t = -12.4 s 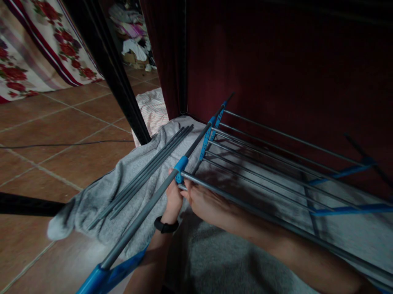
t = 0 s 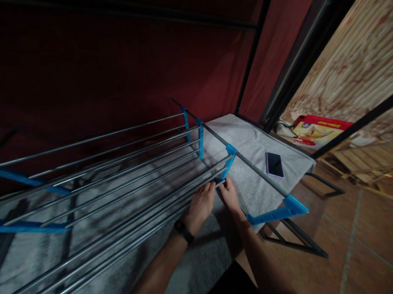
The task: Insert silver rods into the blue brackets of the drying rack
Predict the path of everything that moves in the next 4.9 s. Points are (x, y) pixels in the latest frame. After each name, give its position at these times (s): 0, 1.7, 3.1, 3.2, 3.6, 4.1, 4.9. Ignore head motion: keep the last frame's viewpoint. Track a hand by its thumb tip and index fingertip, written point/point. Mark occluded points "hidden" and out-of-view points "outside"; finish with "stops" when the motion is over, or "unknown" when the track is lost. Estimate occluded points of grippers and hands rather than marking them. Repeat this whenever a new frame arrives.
drying rack with silver rods and blue brackets: (141, 188) (151, 177) (152, 176) stops
left hand: (213, 192)/(215, 184) (223, 181)/(221, 178) (224, 179)/(222, 176) unknown

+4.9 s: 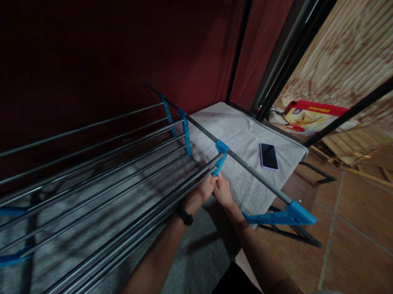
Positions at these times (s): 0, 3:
drying rack with silver rods and blue brackets: (132, 184) (105, 225)
left hand: (216, 177)/(215, 176) outside

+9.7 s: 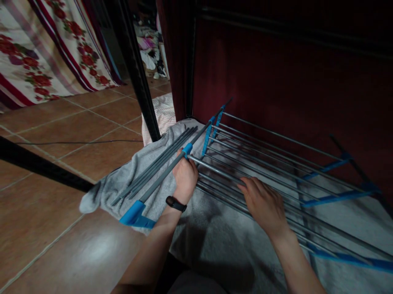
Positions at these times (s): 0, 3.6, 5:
drying rack with silver rods and blue brackets: (255, 173) (270, 173) (262, 174)
right hand: (240, 187)/(240, 182) (287, 207)/(285, 198) (291, 211)/(289, 199)

